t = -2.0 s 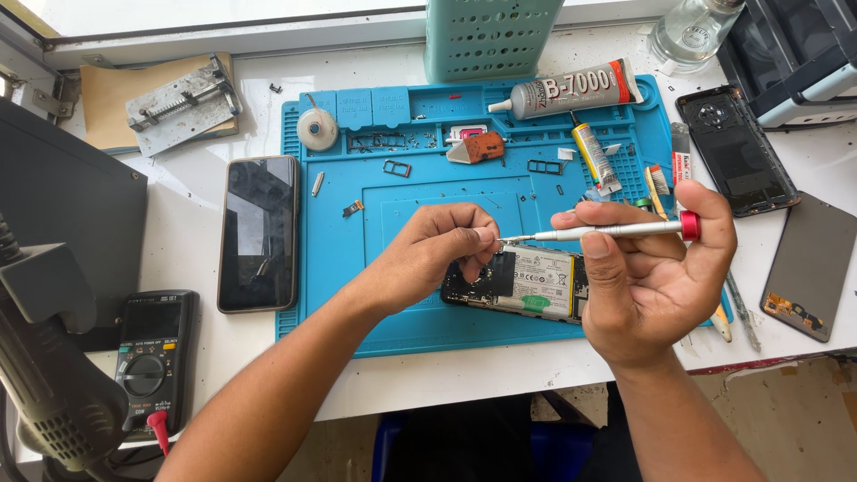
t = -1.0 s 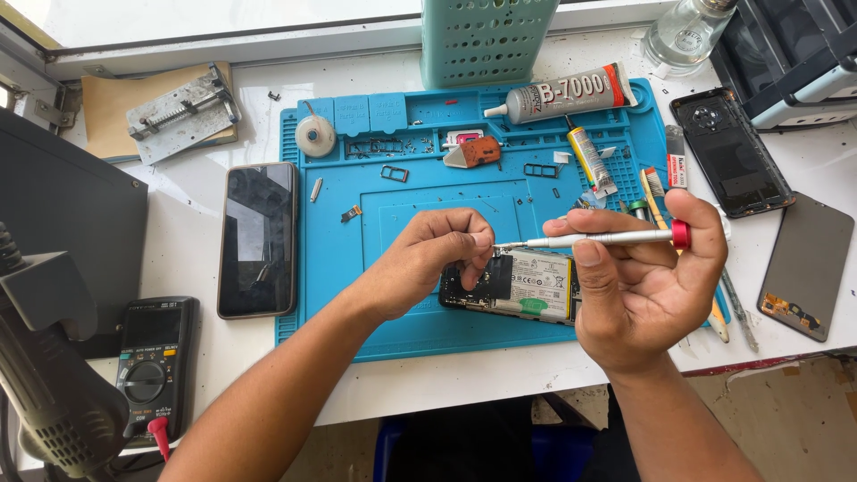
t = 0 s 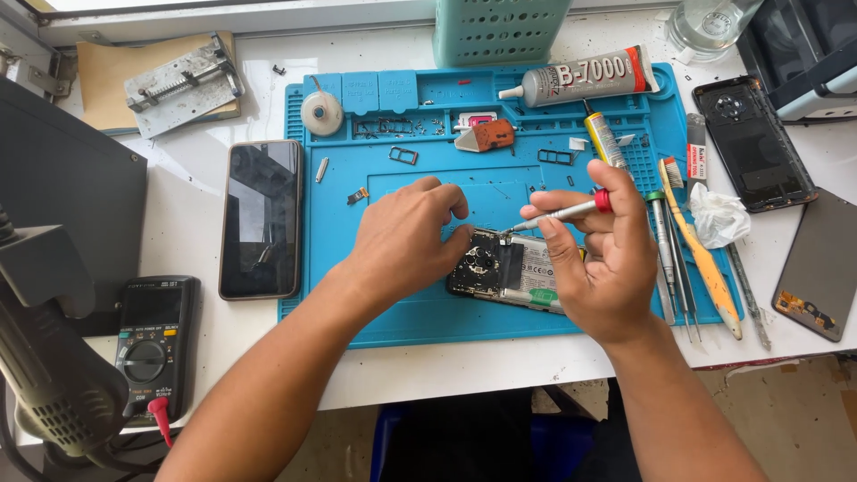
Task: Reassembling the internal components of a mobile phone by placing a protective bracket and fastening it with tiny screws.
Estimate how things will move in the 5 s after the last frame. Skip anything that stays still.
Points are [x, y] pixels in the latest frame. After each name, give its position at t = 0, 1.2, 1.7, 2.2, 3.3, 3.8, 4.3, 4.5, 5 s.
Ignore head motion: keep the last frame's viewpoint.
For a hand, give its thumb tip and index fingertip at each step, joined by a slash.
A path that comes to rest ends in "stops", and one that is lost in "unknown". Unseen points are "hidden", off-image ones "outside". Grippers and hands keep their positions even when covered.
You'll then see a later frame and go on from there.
silver precision screwdriver with red cap: [560, 214] [531, 203] [523, 204] [533, 202] [519, 202] [509, 203] [490, 188] stops
left hand: [468, 227]/[461, 217] [453, 235]/[446, 229] [451, 236]/[451, 233] stops
right hand: [544, 223]/[586, 171] [499, 214]/[534, 174] [517, 220]/[514, 167] [497, 220]/[538, 165] [496, 215]/[530, 161] [489, 217]/[516, 165] [464, 202]/[476, 150] [457, 206]/[494, 158] [479, 204]/[490, 146]

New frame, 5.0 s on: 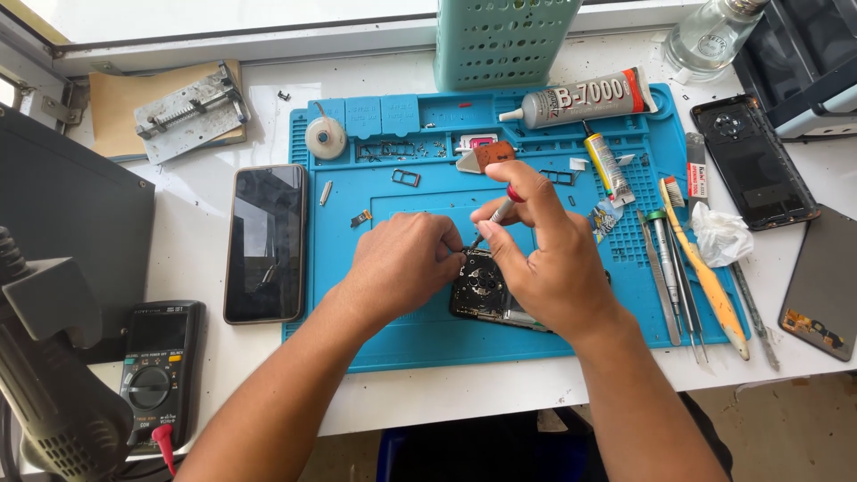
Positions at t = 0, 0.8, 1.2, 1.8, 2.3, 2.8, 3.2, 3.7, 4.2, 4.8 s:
silver precision screwdriver with red cap: [498, 214] [518, 213] [510, 217] [490, 226] [485, 225] [510, 215] [516, 213] [539, 201] [550, 197] [557, 194]
left hand: [452, 257]/[454, 258] [435, 240]/[446, 243] [449, 276]/[435, 265] [444, 275]/[435, 269] [445, 274]/[439, 274] [445, 269]/[445, 256] [458, 259]/[457, 259] [374, 195]/[380, 194] [406, 166]/[412, 166] [469, 221]/[472, 221]
right hand: [482, 228]/[492, 172] [494, 218]/[524, 168] [487, 226]/[515, 171] [462, 248]/[488, 199] [468, 238]/[470, 193] [490, 229]/[516, 170] [495, 223]/[526, 167] [520, 205]/[567, 156] [529, 201]/[581, 152] [539, 197]/[592, 147]

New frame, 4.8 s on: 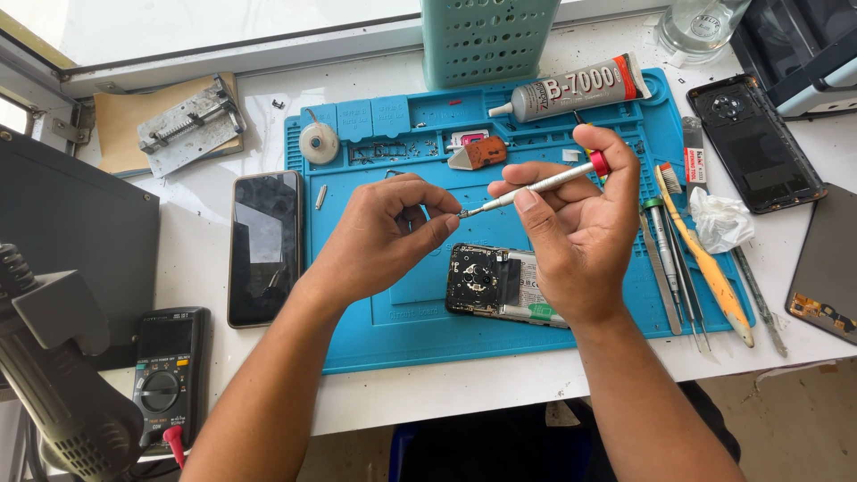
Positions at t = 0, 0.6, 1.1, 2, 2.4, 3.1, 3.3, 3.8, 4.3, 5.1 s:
silver precision screwdriver with red cap: [537, 187] [529, 194] [533, 193] [546, 189] [546, 191] [531, 211] [505, 247] [487, 248] [478, 250] [476, 246]
left hand: [456, 219]/[460, 219] [450, 216]/[455, 231] [454, 208]/[455, 227] [449, 212]/[448, 229] [452, 208]/[449, 230] [433, 208]/[445, 217] [453, 247]/[440, 243] [456, 262]/[430, 259] [452, 261]/[427, 259] [441, 260]/[430, 260]
right hand: [520, 192]/[570, 139] [511, 203]/[556, 141] [515, 203]/[561, 143] [532, 193]/[583, 141] [534, 196]/[587, 141] [513, 222]/[548, 162] [493, 266]/[497, 206] [476, 264]/[480, 211] [441, 277]/[471, 226] [439, 273]/[466, 221]

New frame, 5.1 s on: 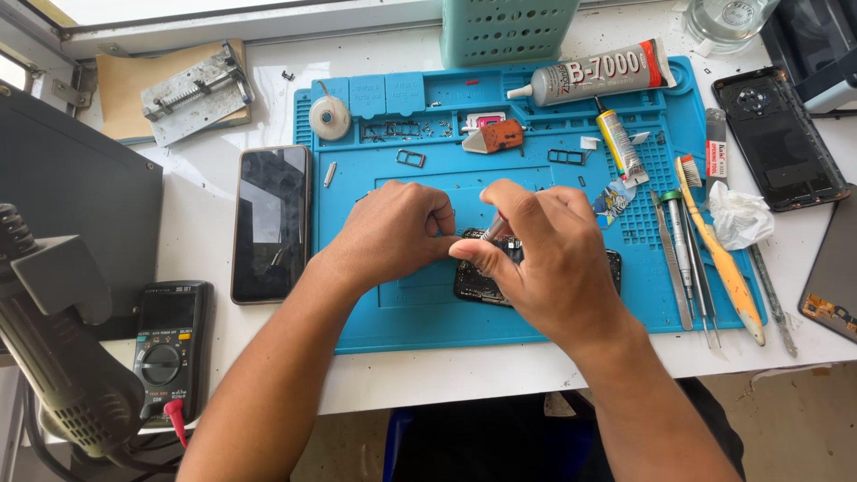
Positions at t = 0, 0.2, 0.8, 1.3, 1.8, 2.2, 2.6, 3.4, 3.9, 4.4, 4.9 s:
silver precision screwdriver with red cap: [494, 229] [492, 230] [524, 210] [574, 186] [573, 187] [597, 180] [594, 181] [590, 183] [589, 185] [593, 191] [513, 247]
left hand: [451, 244]/[440, 243] [463, 245]/[442, 244] [464, 240]/[459, 238] [494, 228]/[491, 224] [477, 219]/[488, 224] [481, 198]/[480, 204] [485, 206]/[492, 205] [483, 207]/[491, 209] [483, 209]/[491, 212] [470, 210]/[493, 205] [465, 212]/[456, 207]
right hand: [454, 255]/[484, 202] [468, 255]/[478, 202] [497, 226]/[526, 171] [546, 183]/[603, 140] [548, 186]/[602, 139] [577, 172]/[642, 135] [578, 176]/[642, 137] [572, 177]/[635, 141] [572, 180]/[636, 143] [573, 184]/[638, 147] [486, 259]/[505, 202]

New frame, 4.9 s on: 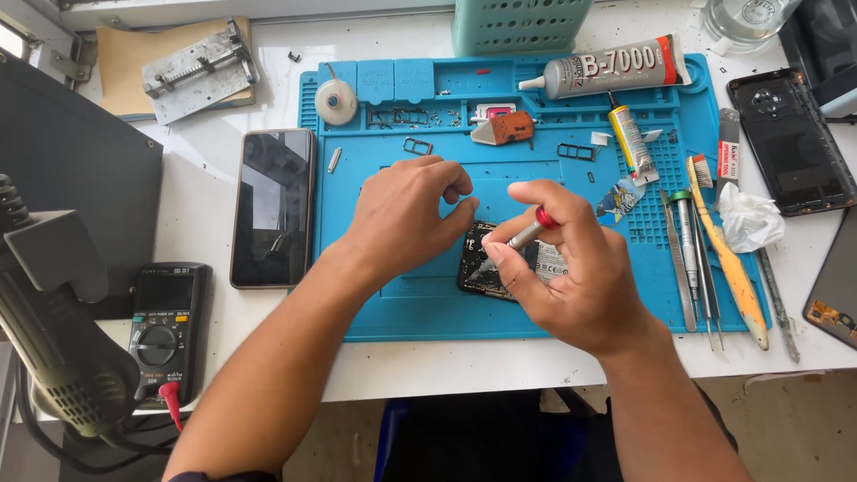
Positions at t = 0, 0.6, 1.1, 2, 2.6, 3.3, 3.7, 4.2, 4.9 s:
silver precision screwdriver with red cap: [522, 238] [523, 242] [528, 241] [543, 239] [542, 259] [537, 245] [519, 249] [539, 256] [548, 246]
left hand: [472, 203]/[463, 197] [472, 203]/[458, 200] [473, 203]/[458, 204] [473, 206]/[456, 207] [470, 206]/[453, 209] [473, 208]/[455, 211] [462, 210]/[460, 215] [488, 206]/[463, 222] [499, 211]/[501, 197]
right hand: [493, 250]/[516, 192] [497, 253]/[511, 193] [502, 250]/[515, 193] [521, 251]/[525, 195] [524, 283]/[524, 229] [515, 266]/[516, 203] [512, 273]/[489, 214] [497, 303]/[523, 218] [528, 273]/[536, 203]

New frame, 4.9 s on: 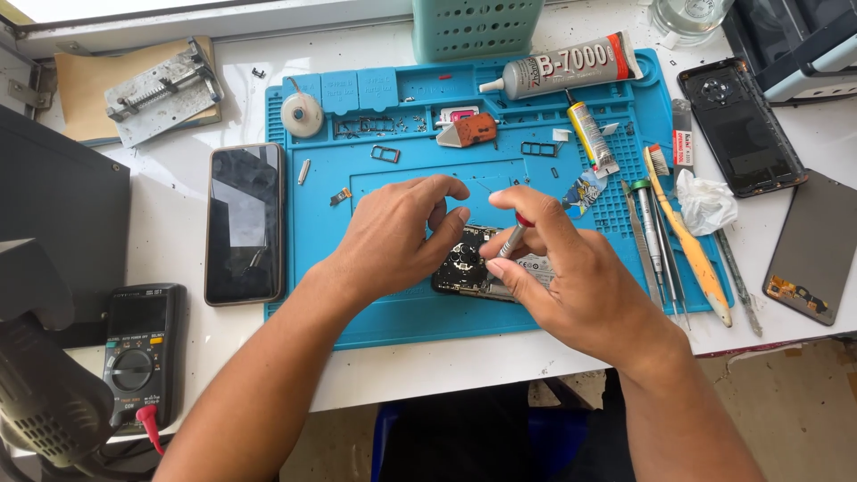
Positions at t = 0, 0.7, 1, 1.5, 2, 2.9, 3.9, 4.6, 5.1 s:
silver precision screwdriver with red cap: [510, 244] [564, 204] [566, 200] [591, 191] [597, 192] [577, 199] [492, 198] [488, 200] [480, 199]
left hand: [464, 213]/[466, 199] [490, 258]/[496, 248] [488, 246]/[491, 242] [483, 218]/[476, 227] [486, 221]/[497, 216] [483, 221]/[491, 218] [431, 177]/[449, 167] [427, 177]/[444, 166] [422, 179]/[439, 162]
right hand: [494, 271]/[495, 203] [531, 222]/[581, 149] [531, 216]/[586, 146] [560, 196]/[628, 136] [573, 192]/[649, 139] [547, 208]/[612, 153] [473, 216]/[493, 159] [470, 217]/[487, 162] [465, 216]/[483, 158]

